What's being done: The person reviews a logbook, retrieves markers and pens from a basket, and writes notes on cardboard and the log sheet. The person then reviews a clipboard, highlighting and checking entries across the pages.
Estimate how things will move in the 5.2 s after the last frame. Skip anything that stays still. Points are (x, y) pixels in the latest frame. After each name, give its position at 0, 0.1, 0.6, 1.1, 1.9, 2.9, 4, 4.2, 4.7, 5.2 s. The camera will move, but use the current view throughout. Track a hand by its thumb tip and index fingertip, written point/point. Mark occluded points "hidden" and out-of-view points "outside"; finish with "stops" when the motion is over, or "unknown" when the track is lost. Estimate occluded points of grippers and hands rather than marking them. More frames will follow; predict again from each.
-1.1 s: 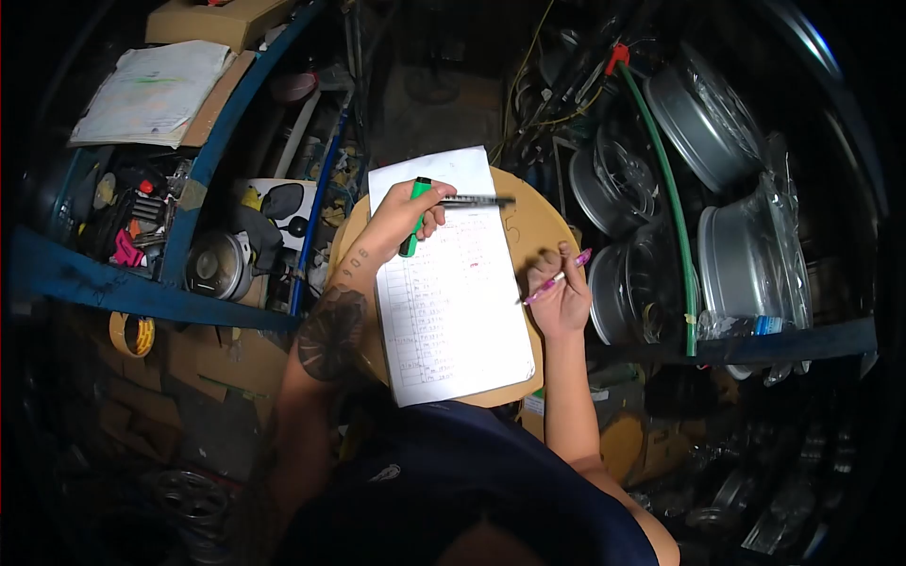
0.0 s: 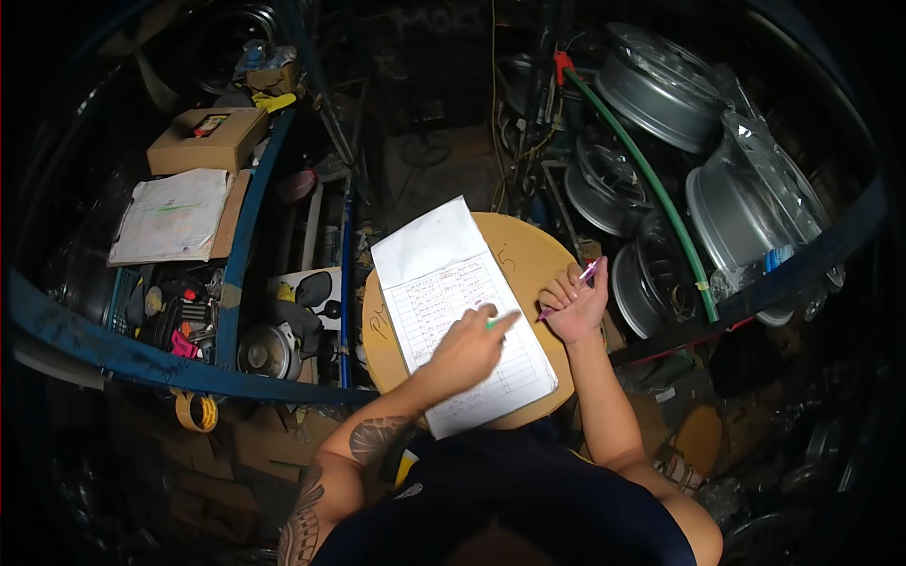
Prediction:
green highlighter: (491, 324) (500, 334) (480, 336) (480, 336) (471, 341) (565, 301) (552, 306) (551, 306) (559, 301) (560, 300)
black marker: hidden hidden (465, 359) (465, 359) (461, 361) (575, 288) (554, 288) (552, 289) (567, 286) (569, 284)
pink pen: (569, 291) (565, 287) (531, 286) (506, 277) (450, 327) (549, 308) stops
left hand: (494, 344)/(511, 313) (504, 359)/(521, 331) (381, 256)/(363, 242) (393, 255)/(372, 224) (387, 253)/(381, 231) (387, 258)/(380, 234) (381, 256)/(384, 241) (380, 256)/(382, 242) (382, 257)/(386, 242) (380, 258)/(381, 235)
right hand: (605, 258)/(576, 277) (597, 259)/(568, 265) (535, 278)/(514, 265) (512, 295)/(509, 270) (469, 356)/(463, 326) (546, 307)/(547, 301) stops

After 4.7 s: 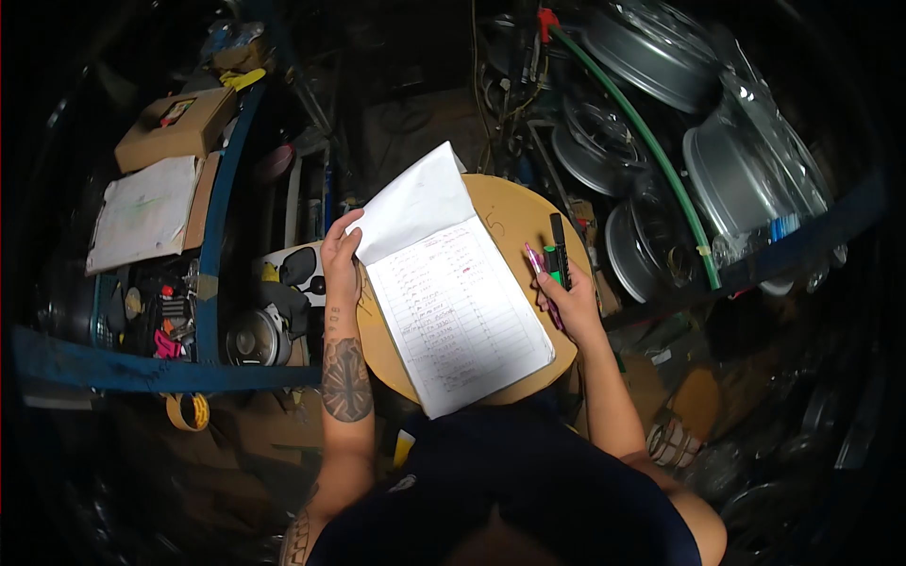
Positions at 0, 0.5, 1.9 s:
left hand: (360, 229)/(364, 213) (358, 230)/(357, 206) (419, 351)/(410, 303)

